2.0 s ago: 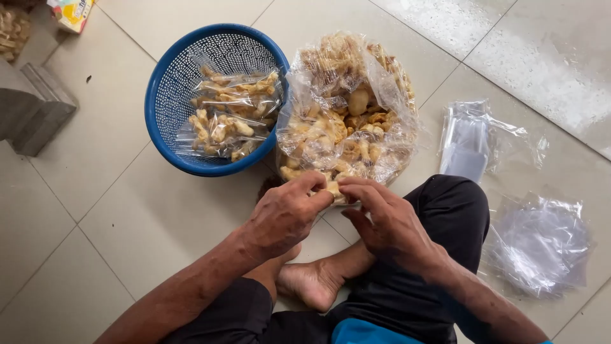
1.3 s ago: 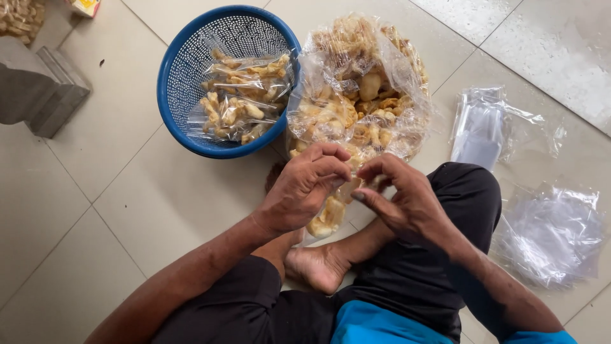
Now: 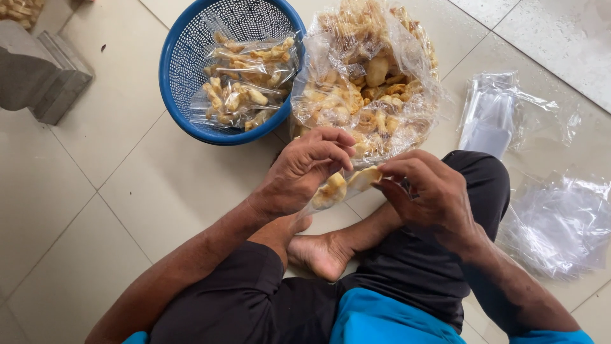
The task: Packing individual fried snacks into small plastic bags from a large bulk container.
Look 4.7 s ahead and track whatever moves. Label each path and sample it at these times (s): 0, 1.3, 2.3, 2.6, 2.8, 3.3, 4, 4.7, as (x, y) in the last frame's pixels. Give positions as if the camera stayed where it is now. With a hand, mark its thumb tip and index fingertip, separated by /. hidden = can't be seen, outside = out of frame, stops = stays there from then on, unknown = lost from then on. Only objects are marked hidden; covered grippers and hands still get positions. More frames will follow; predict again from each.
small clear plastic bag: (334, 191) (358, 189) (351, 189) (357, 184) (354, 184) (361, 164) (262, 107) (193, 79)
rounded fried snack piece: (365, 178) (363, 175) (361, 181) (364, 176) (363, 178) (370, 160) hidden hidden
left hand: (342, 162)/(350, 170) (346, 172)/(354, 180) (349, 171)/(356, 177) (348, 172)/(355, 178) (349, 169)/(356, 175) (363, 189)/(350, 123) (261, 92)/(260, 92) (170, 85)/(174, 84)
right hand: (382, 176)/(385, 168) (377, 181)/(373, 177) (376, 189)/(371, 182) (383, 193)/(372, 182) (378, 189)/(370, 183) (387, 172)/(385, 170) (395, 149)/(396, 130) (417, 131)/(416, 128)

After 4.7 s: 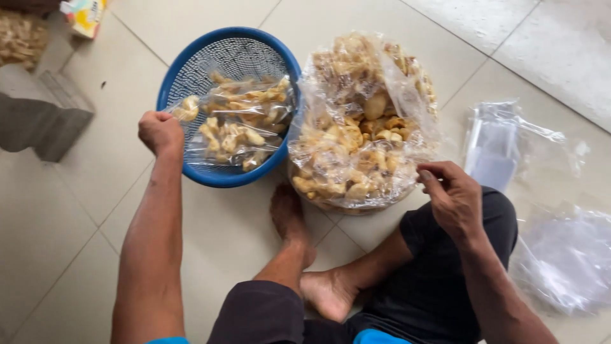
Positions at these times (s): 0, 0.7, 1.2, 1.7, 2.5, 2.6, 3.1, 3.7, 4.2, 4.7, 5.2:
small clear plastic bag: hidden hidden hidden (501, 161) (576, 176) (499, 225) (403, 229) (401, 211) (400, 206) stops
left hand: (168, 121)/(172, 120) (290, 136)/(290, 122) (381, 236)/(395, 196) (394, 250)/(413, 216) (409, 249)/(418, 228) (416, 230)/(428, 204) (390, 234)/(396, 223) (407, 231)/(408, 219) (397, 223)/(391, 211) (391, 221)/(387, 218) (394, 229)/(394, 229)
right hand: (422, 171)/(420, 167) (376, 171)/(384, 175) (492, 192)/(505, 177) (513, 175)/(517, 182) (598, 182)/(596, 179) (553, 194)/(550, 192) (424, 232)/(422, 193) (410, 216)/(415, 205) (399, 228)/(398, 206) (397, 231)/(400, 207) (391, 232)/(391, 213)

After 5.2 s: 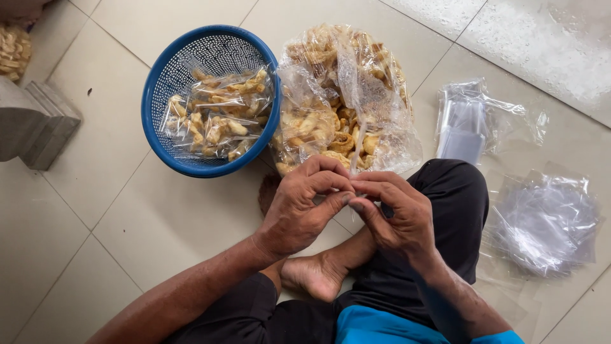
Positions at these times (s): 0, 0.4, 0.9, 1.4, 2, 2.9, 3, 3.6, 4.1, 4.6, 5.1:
small clear plastic bag: (355, 174) (360, 173) (362, 188) (365, 192) (367, 198) (363, 185) (364, 200) (369, 227) (364, 229) (356, 239) (359, 246)
left hand: (353, 194)/(353, 193) (338, 183)/(349, 181) (344, 204)/(348, 204) (347, 217)/(355, 214) (352, 205)/(353, 205) (347, 195)/(342, 204) (356, 206)/(348, 206) (346, 231)/(366, 223) (341, 233)/(356, 227) (345, 239)/(347, 239) (342, 247)/(351, 250)
right hand: (353, 199)/(352, 182) (363, 186)/(362, 189) (376, 191)/(377, 196) (376, 197)/(371, 193) (378, 198)/(379, 194) (381, 209)/(406, 159) (389, 225)/(403, 158) (381, 241)/(361, 179) (372, 232)/(353, 184) (389, 234)/(373, 226) (382, 249)/(369, 236)

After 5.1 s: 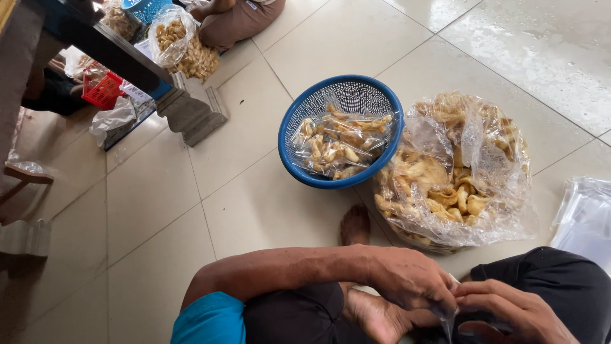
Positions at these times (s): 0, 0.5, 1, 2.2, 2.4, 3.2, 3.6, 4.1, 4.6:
small clear plastic bag: (446, 315) (431, 320) (426, 328) (437, 289) (442, 284) (453, 274) (446, 278) (442, 264) (443, 258)
long curved fried snack strip: hidden hidden hidden hidden hidden hidden (462, 208) (468, 195) (529, 240)
left hand: (429, 309)/(439, 315) (426, 306)/(431, 305) (419, 315)/(427, 316) (425, 305)/(445, 280) (420, 304)/(444, 269) (429, 306)/(430, 271) (429, 305)/(432, 270) (428, 299)/(430, 258) (429, 290)/(437, 253)
right hand: (469, 331)/(459, 310) (471, 335)/(457, 322) (454, 340)/(452, 338) (475, 319)/(448, 279) (478, 318)/(453, 283) (499, 273)/(492, 260) (454, 223)/(465, 226) (481, 215)/(484, 209) (565, 238)/(562, 219)

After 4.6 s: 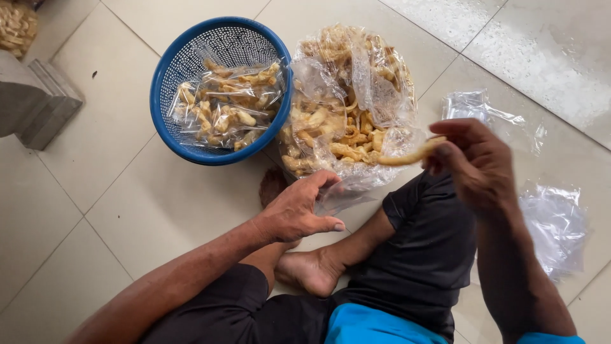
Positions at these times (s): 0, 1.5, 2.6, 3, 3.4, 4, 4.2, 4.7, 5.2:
small clear plastic bag: (346, 194) (347, 206) (344, 175) (331, 178) (331, 178) (341, 192) (334, 205) (346, 199) (346, 203)
long curved fried snack strip: (412, 155) (343, 200) (341, 178) (328, 178) (330, 178) (342, 192) (333, 211) (347, 200) (348, 203)
long thick fried snack strip: hidden hidden hidden (380, 114) (401, 120) (357, 167) (352, 182) (374, 166) (358, 178)
left hand: (338, 229)/(340, 191) (353, 240)/(359, 171) (320, 195)/(326, 196) (325, 194)/(339, 188) (323, 197)/(337, 193) (324, 194)/(340, 201) (320, 191)/(334, 202) (318, 201)/(330, 199) (318, 201)/(335, 197)
right hand: (438, 145)/(435, 128) (363, 204)/(353, 201) (370, 109)/(374, 104) (385, 105)/(392, 97) (428, 117)/(442, 104) (383, 172)/(380, 169) (377, 186)/(367, 185) (395, 173)/(408, 160) (378, 187)/(384, 173)

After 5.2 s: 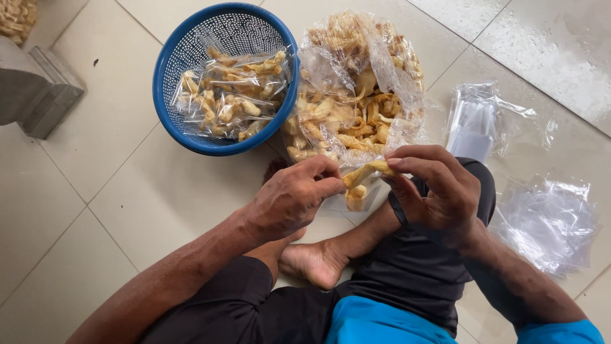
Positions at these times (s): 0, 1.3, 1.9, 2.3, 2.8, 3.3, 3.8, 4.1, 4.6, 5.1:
small clear plastic bag: (354, 195) (352, 208) (335, 220) (332, 208) (337, 203) (367, 192) (271, 100) (224, 69) (227, 77) (218, 79)
long curved fried snack strip: (356, 195) (337, 208) (321, 221) (324, 212) (327, 207) (358, 194) (272, 105) (219, 75) hidden hidden
long thick fried snack strip: (368, 170) (354, 196) (339, 220) (338, 210) (342, 205) (369, 197) (282, 91) (226, 60) hidden hidden
left hand: (325, 193)/(343, 189) (343, 184)/(350, 188) (352, 184)/(356, 185) (341, 190)/(349, 189) (338, 178)/(347, 184) (344, 189)/(339, 187) (238, 91)/(230, 76) (186, 81)/(173, 76) (211, 90)/(187, 101) (349, 166)/(352, 148)
right hand: (387, 180)/(395, 164) (360, 190)/(369, 187) (353, 204)/(350, 190) (363, 208)/(356, 200) (354, 189)/(348, 174) (370, 175)/(369, 178) (408, 145)/(411, 138) (409, 148)/(408, 147) (409, 141)/(405, 141) (515, 144)/(512, 144)

